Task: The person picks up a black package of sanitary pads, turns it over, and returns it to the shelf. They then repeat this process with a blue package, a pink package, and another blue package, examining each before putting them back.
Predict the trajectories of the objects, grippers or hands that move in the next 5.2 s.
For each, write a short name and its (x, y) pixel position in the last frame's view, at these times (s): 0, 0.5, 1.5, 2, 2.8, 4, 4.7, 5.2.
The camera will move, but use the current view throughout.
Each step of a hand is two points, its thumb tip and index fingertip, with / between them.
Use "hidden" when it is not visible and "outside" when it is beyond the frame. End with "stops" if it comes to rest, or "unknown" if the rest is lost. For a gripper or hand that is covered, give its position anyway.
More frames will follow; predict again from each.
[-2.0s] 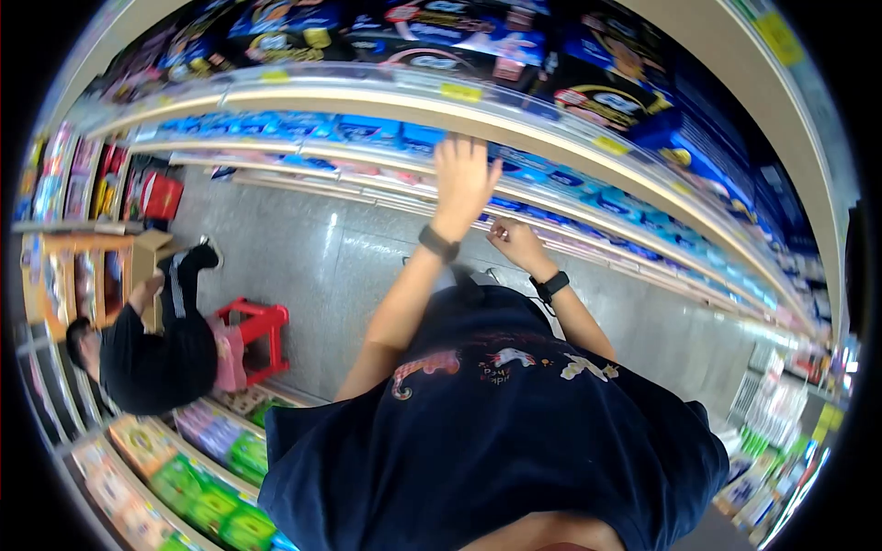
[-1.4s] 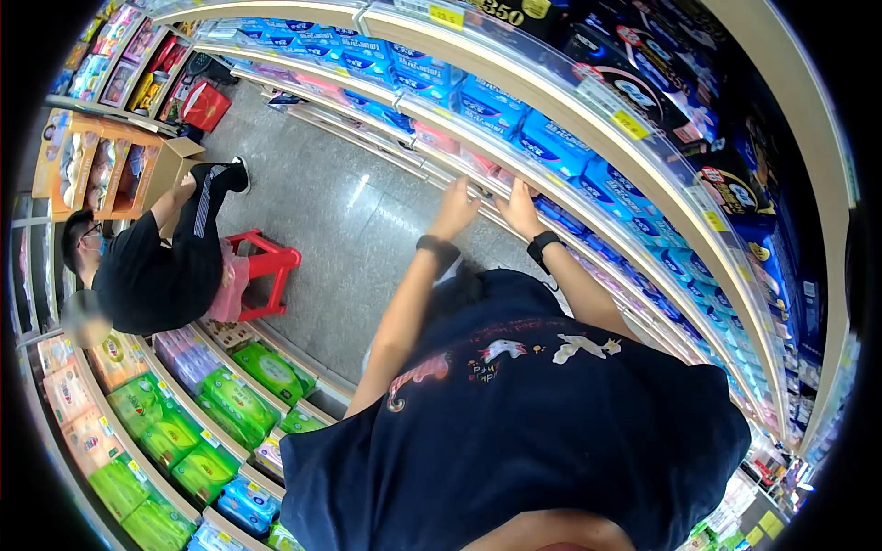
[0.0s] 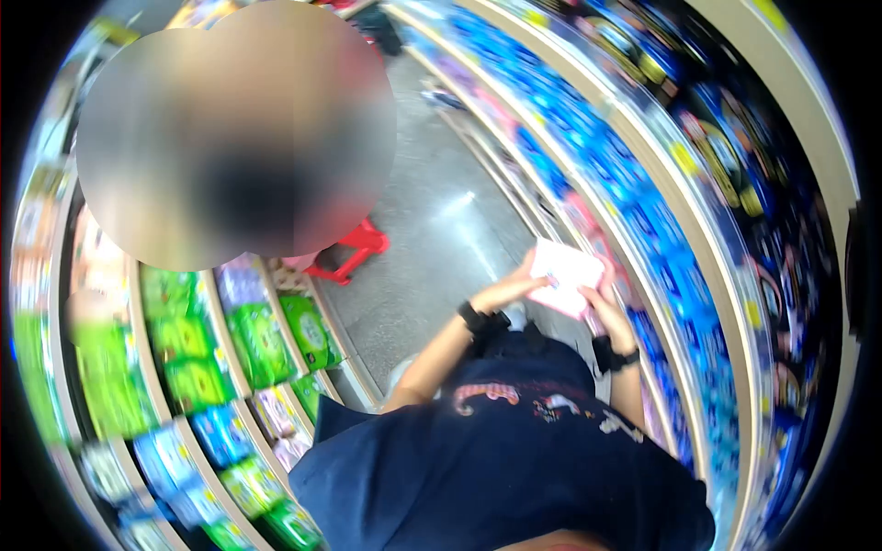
pink sanitary pad package: (566, 277) (502, 284) (475, 323) (517, 329) (530, 312) (502, 328) (513, 332) (495, 335)
left hand: (553, 279)/(545, 243) (485, 309)/(457, 230) (467, 381)/(416, 274) (495, 400)/(445, 287) (481, 354)/(434, 264) (471, 378)/(422, 268) (485, 384)/(401, 316) (478, 393)/(408, 280)
right hand: (576, 286)/(597, 252) (505, 319)/(542, 214) (500, 413)/(526, 269) (523, 395)/(563, 289) (584, 319)/(572, 270) (514, 369)/(526, 297) (560, 364)/(550, 297) (499, 398)/(546, 263)

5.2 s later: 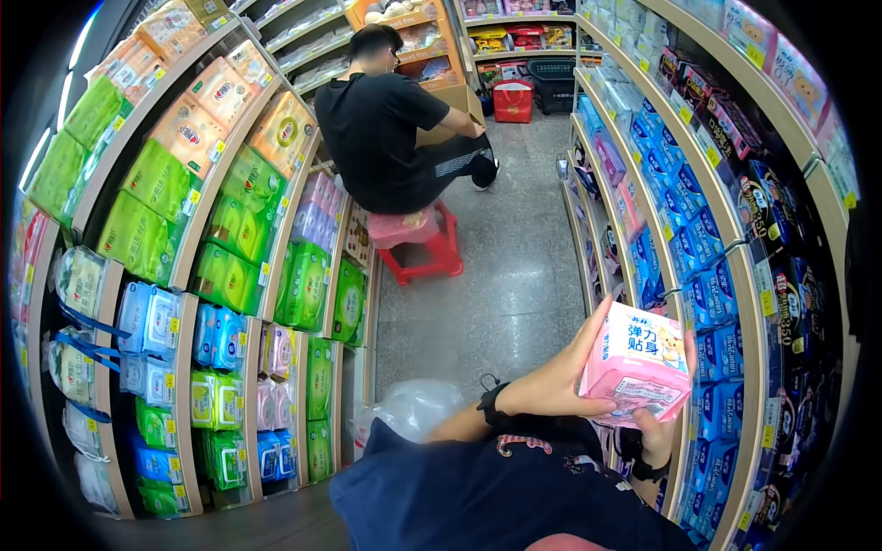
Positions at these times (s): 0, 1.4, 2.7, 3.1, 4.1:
left hand: (609, 406)/(601, 294) (612, 416)/(625, 319) (615, 408)/(630, 314) (618, 409)/(635, 316) (614, 425)/(634, 321)
right hand: (639, 408)/(687, 328) (617, 423)/(655, 359) (617, 423)/(644, 362) (615, 415)/(645, 358) (619, 428)/(645, 365)

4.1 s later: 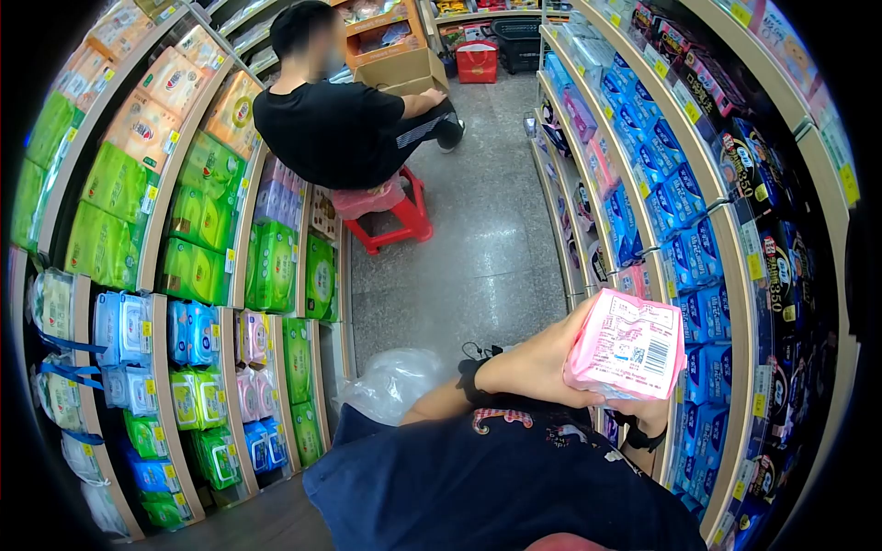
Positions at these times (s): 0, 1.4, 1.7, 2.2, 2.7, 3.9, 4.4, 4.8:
pink sanitary pad package: (624, 347) (612, 288) (622, 298) (619, 294) (629, 325) (644, 338) (644, 339) (645, 321)
left hand: (597, 401)/(614, 287) (579, 298)/(590, 264) (595, 295)/(596, 257) (594, 295)/(591, 262) (621, 322)/(611, 298) (660, 320)/(656, 321) (662, 324)/(660, 311) (629, 248)/(623, 250)
right hand: (603, 401)/(628, 332) (627, 357)/(643, 320) (636, 328)/(664, 276) (616, 326)/(658, 287) (617, 345)/(658, 315) (641, 349)/(656, 347) (637, 338)/(642, 331) (625, 282)/(645, 274)

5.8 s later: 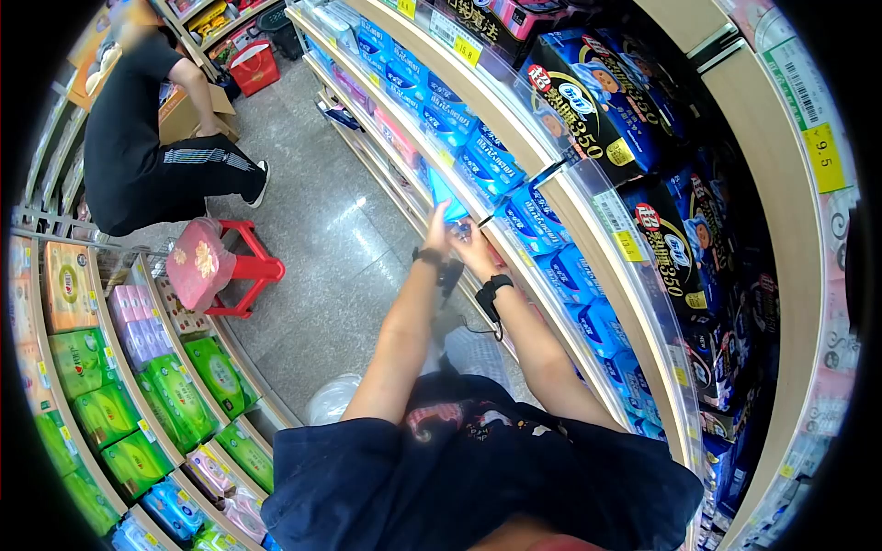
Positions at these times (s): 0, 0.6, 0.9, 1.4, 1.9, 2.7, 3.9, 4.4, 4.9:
blue sanitary pad package: (446, 196) (453, 224) (447, 250) (460, 323) (478, 370) (482, 385) (467, 411) (477, 424) (478, 409)
left hand: (448, 198)/(453, 197) (452, 242)/(459, 240) (461, 272)/(464, 283) (419, 324)/(411, 291) (432, 398)/(411, 325) (412, 408)/(401, 315) (396, 452)/(382, 333) (414, 463)/(389, 334) (429, 458)/(394, 371)
right hand: (448, 232)/(460, 218) (434, 268)/(472, 245) (453, 283)/(487, 258) (518, 330)/(510, 307) (523, 396)/(550, 336) (550, 432)/(590, 335) (530, 472)/(587, 342) (534, 482)/(586, 354) (568, 426)/(548, 332)

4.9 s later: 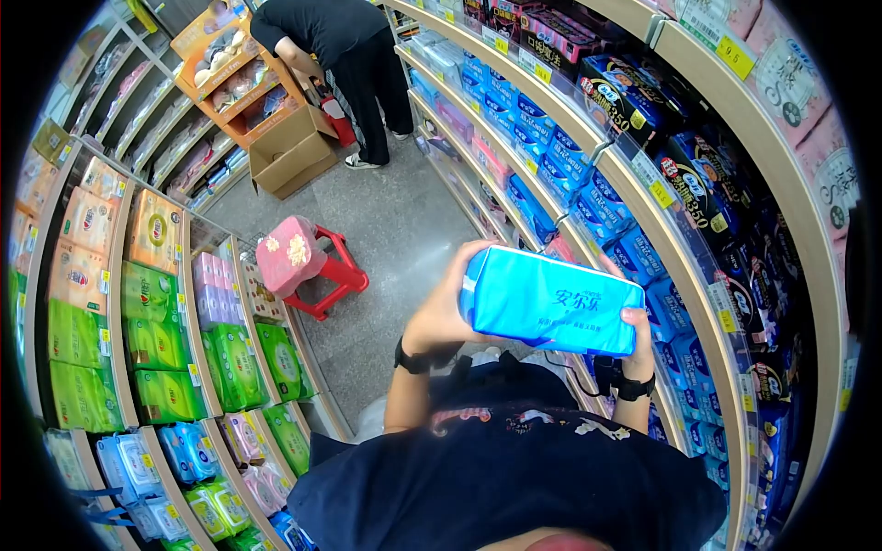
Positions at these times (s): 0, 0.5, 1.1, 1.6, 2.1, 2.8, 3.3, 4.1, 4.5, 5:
blue sanitary pad package: (553, 300) (547, 277) (546, 284) (536, 285) (519, 269) (493, 297) (494, 298) (500, 244) (514, 234) (509, 220)
left hand: (506, 339)/(493, 242) (501, 292)/(479, 239) (504, 306)/(480, 239) (495, 286)/(481, 248) (454, 326)/(467, 273) (482, 286)/(474, 261) (497, 316)/(450, 263) (546, 365)/(450, 287) (560, 351)/(492, 280) (561, 355)/(495, 268)
right hand: (628, 312)/(607, 256) (582, 311)/(596, 269) (586, 321)/(600, 273) (581, 300)/(590, 265) (589, 279)/(563, 279) (512, 324)/(526, 259) (509, 326)/(515, 255) (540, 355)/(519, 250) (559, 354)/(545, 237) (553, 335)/(549, 217)

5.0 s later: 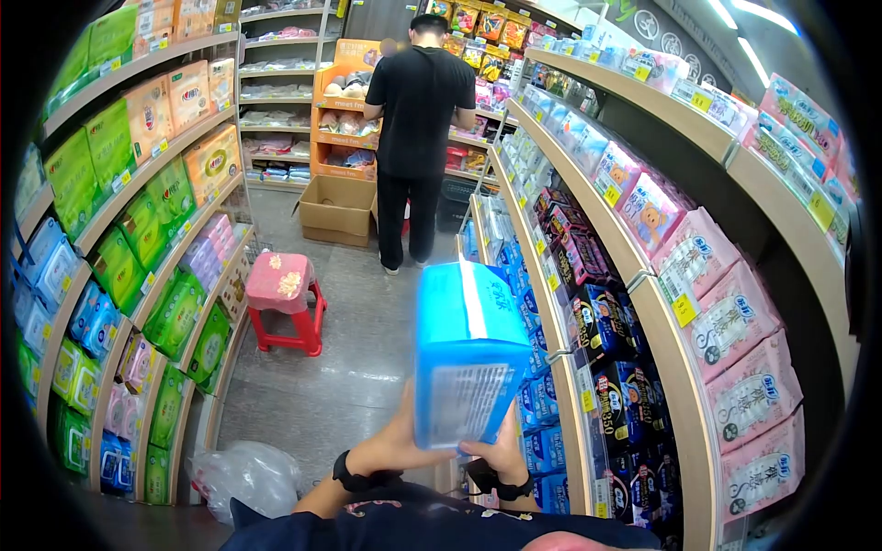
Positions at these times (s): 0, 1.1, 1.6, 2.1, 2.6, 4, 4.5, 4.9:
blue sanitary pad package: (469, 355) (449, 345) (476, 350) (472, 356) (476, 364) (475, 390) (470, 396) (463, 399)
left hand: (452, 458)/(441, 381) (447, 430)/(438, 381) (451, 429)/(421, 362) (449, 422)/(429, 359) (452, 421)/(432, 354) (458, 433)/(447, 356) unknown
right hand: (455, 440)/(494, 369) (455, 432)/(493, 361) (458, 424)/(498, 369) (460, 419)/(502, 365) (460, 420)/(503, 371) (465, 424)/(523, 360) (460, 435)/(520, 363) (451, 436)/(517, 366)

